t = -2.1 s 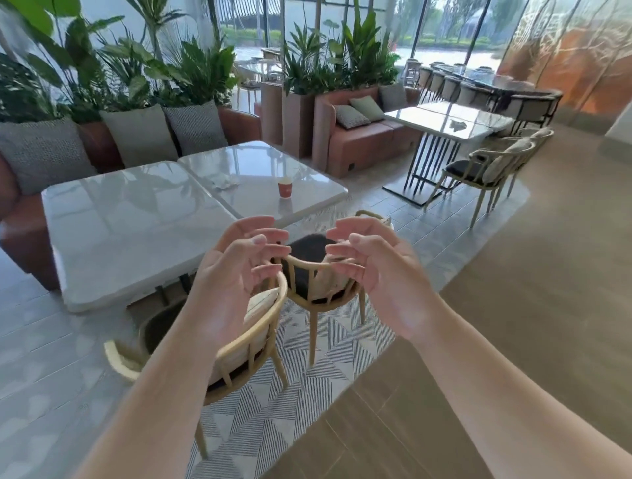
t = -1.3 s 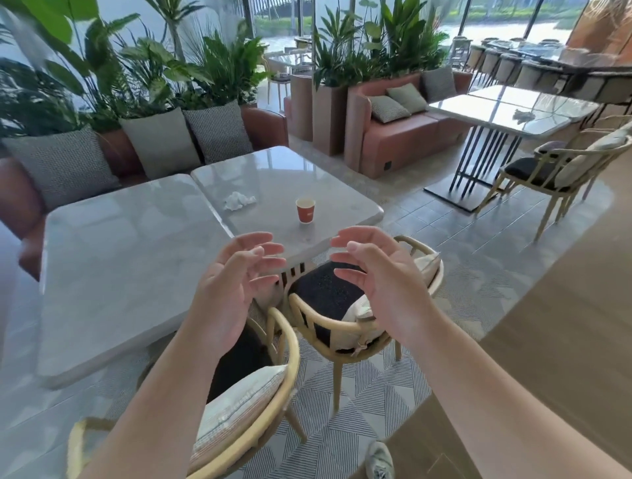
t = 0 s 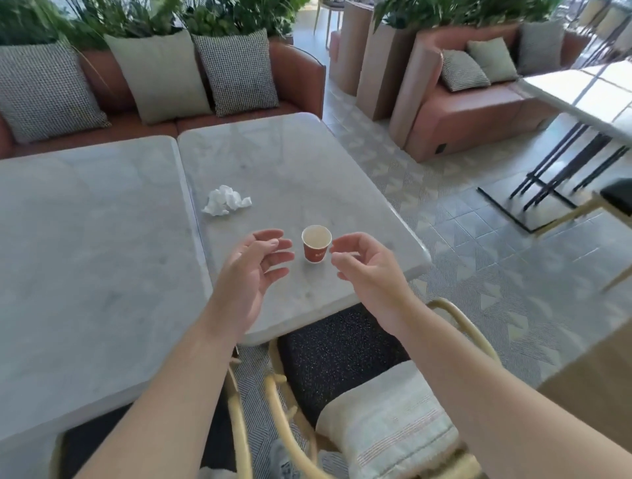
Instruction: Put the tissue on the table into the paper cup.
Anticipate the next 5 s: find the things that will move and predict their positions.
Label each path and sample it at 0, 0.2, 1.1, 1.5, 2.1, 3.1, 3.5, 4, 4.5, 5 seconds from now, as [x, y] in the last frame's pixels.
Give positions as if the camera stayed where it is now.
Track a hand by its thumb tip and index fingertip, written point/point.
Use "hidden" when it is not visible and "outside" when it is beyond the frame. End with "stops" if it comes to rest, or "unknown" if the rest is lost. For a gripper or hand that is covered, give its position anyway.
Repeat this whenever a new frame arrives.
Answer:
red paper cup: [316, 244] [316, 244] [311, 240] [291, 228] [219, 221] [198, 235] [204, 227] [210, 237] [221, 205] [258, 206]
crumpled white tissue: [226, 201] [226, 201] [226, 201] [226, 201] [226, 201] [216, 220] [208, 209] [211, 227] [221, 196] [257, 192]
left hand: [272, 244]/[282, 234] [276, 243]/[284, 236] [318, 251]/[305, 232] [300, 236]/[283, 217] [231, 221]/[210, 210] [207, 237]/[187, 225] [215, 228]/[196, 214] [225, 235]/[206, 215] [232, 209]/[210, 187] [265, 216]/[250, 186]
right hand: [332, 257]/[327, 247] [327, 253]/[327, 242] [319, 238]/[316, 228] [302, 229]/[297, 216] [244, 214]/[245, 209] [223, 215]/[224, 220] [215, 196]/[211, 203] [209, 216]/[202, 223] [236, 181]/[224, 173] [305, 189]/[298, 180]

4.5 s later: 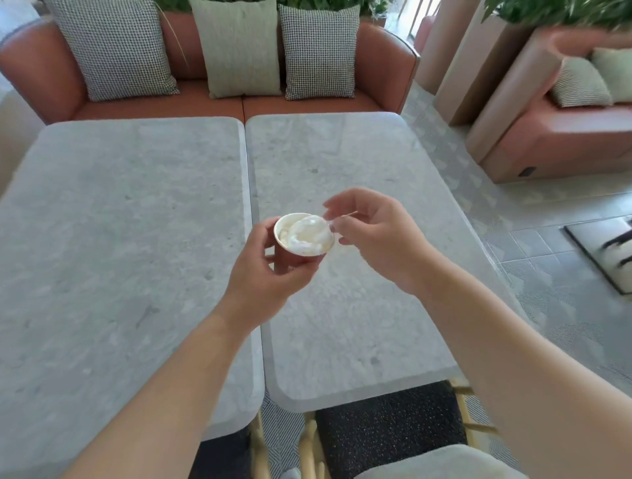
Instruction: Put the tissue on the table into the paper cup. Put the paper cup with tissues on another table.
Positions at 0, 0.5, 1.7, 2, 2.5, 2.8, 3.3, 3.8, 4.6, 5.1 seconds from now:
red paper cup: [302, 243] [373, 278] outside hidden outside outside outside outside outside outside
crumpled white tissue: [306, 234] [376, 259] outside hidden outside outside outside outside outside outside
left hand: [321, 262]/[298, 225] [384, 305]/[370, 251] outside unknown
right hand: [336, 223]/[323, 210] [451, 269]/[445, 253] unknown

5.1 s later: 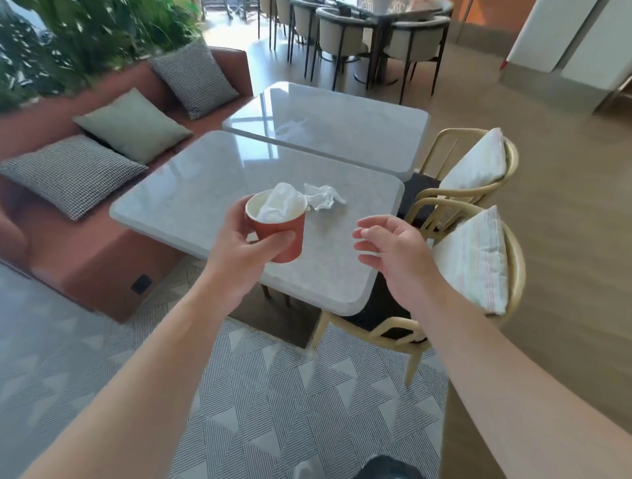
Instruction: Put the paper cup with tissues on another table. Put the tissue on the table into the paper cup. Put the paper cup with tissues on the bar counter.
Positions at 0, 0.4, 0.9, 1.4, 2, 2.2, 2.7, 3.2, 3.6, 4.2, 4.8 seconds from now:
red paper cup: [278, 226] [288, 181] [304, 155] [290, 157] [272, 138] [273, 140] [272, 140] [332, 157] [426, 183] outside outside
crumpled white tissue: [278, 203] [286, 164] [303, 145] [290, 148] [274, 129] [277, 131] hidden hidden hidden hidden hidden
crumpled white tissue: [322, 197] [322, 197] [322, 197] [313, 201] [298, 181] [302, 132] [281, 133] [340, 148] [436, 172] outside outside
left hand: [289, 239]/[268, 200] [297, 185]/[278, 165] [312, 160]/[297, 146] [296, 162]/[285, 149] [276, 139]/[271, 131] [275, 145]/[275, 130] [282, 149]/[281, 129] [337, 171]/[342, 147] [427, 187]/[435, 166] outside outside
right hand: [364, 231]/[359, 224] [342, 190]/[340, 185] [333, 181]/[329, 178] [320, 212]/[310, 201] [305, 178]/[303, 183] [304, 134]/[301, 133] [286, 136]/[282, 137] [336, 142]/[329, 146] [468, 171]/[465, 160] outside unknown

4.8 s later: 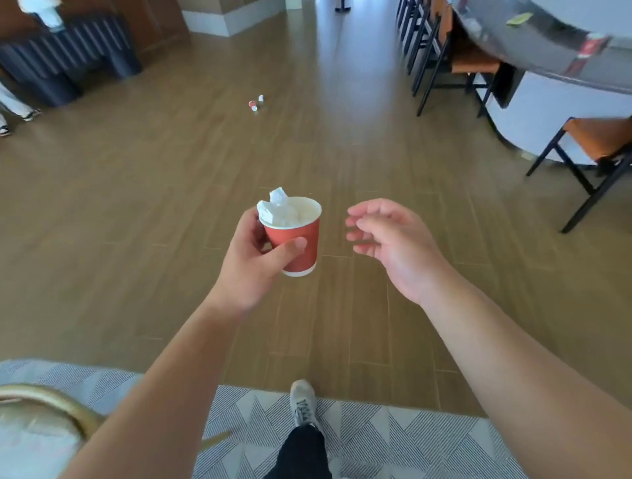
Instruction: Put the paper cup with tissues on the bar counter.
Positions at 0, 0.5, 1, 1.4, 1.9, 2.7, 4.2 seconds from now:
red paper cup: [293, 237] [361, 145] [441, 67] [528, 51] [602, 13] outside outside
crumpled white tissue: [282, 209] [357, 122] [444, 43] [534, 31] outside outside outside
left hand: [303, 241]/[284, 215] [367, 144]/[358, 131] [445, 68]/[443, 51] [534, 53]/[531, 36] [613, 10]/outside outside outside
right hand: [359, 224]/[347, 215] [413, 144]/[408, 137] [481, 81]/[477, 72] [565, 66]/[562, 57] outside outside outside

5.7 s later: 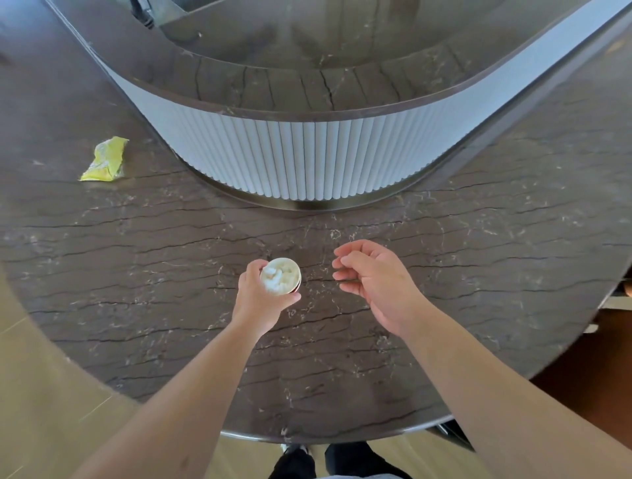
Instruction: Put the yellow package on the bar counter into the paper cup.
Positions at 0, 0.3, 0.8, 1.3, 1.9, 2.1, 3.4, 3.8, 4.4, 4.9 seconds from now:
red paper cup: [281, 277] [290, 278] [272, 252] [159, 263] outside outside outside outside outside outside
crumpled white tissue: [278, 276] [288, 277] [263, 247] [137, 257] outside outside outside outside outside outside
red paper cup: hidden hidden [287, 271] [194, 282] outside outside outside outside outside outside
yellow snack package: [106, 160] [106, 160] [106, 160] [106, 160] [106, 160] [106, 160] [106, 160] [106, 160] [104, 164] [96, 186]
left hand: [298, 294]/[267, 265] [307, 293]/[277, 265] [290, 267]/[254, 236] [181, 278]/[129, 242] outside outside outside outside outside outside
right hand: [343, 260]/[334, 253] [353, 262]/[345, 255] [343, 250]/[333, 242] [255, 259]/[242, 252] outside outside outside [44, 159]/[47, 154] [104, 175]/[112, 151] [100, 179]/[102, 180]

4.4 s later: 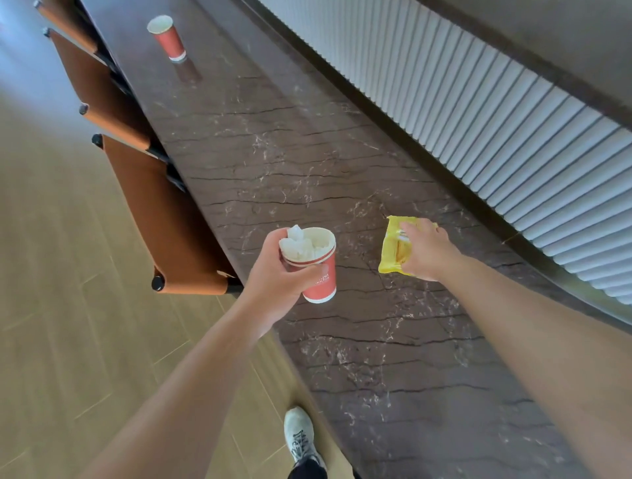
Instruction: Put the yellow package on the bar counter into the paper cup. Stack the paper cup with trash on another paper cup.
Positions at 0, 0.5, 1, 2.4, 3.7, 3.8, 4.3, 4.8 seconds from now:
red paper cup: [310, 254] [319, 253] [288, 282] outside outside outside outside outside
crumpled white tissue: [301, 244] [311, 243] [277, 269] hidden hidden hidden hidden hidden
red paper cup: [318, 281] [327, 282] [296, 318] outside outside outside outside outside
yellow snack package: [399, 245] [398, 280] [355, 205] outside outside outside outside outside
left hand: [324, 273]/[304, 236] [335, 275]/[313, 234] [307, 309]/[281, 254] outside outside outside outside outside
right hand: [406, 264]/[405, 225] [410, 273]/[402, 269] [358, 203]/[363, 200] outside outside outside outside outside

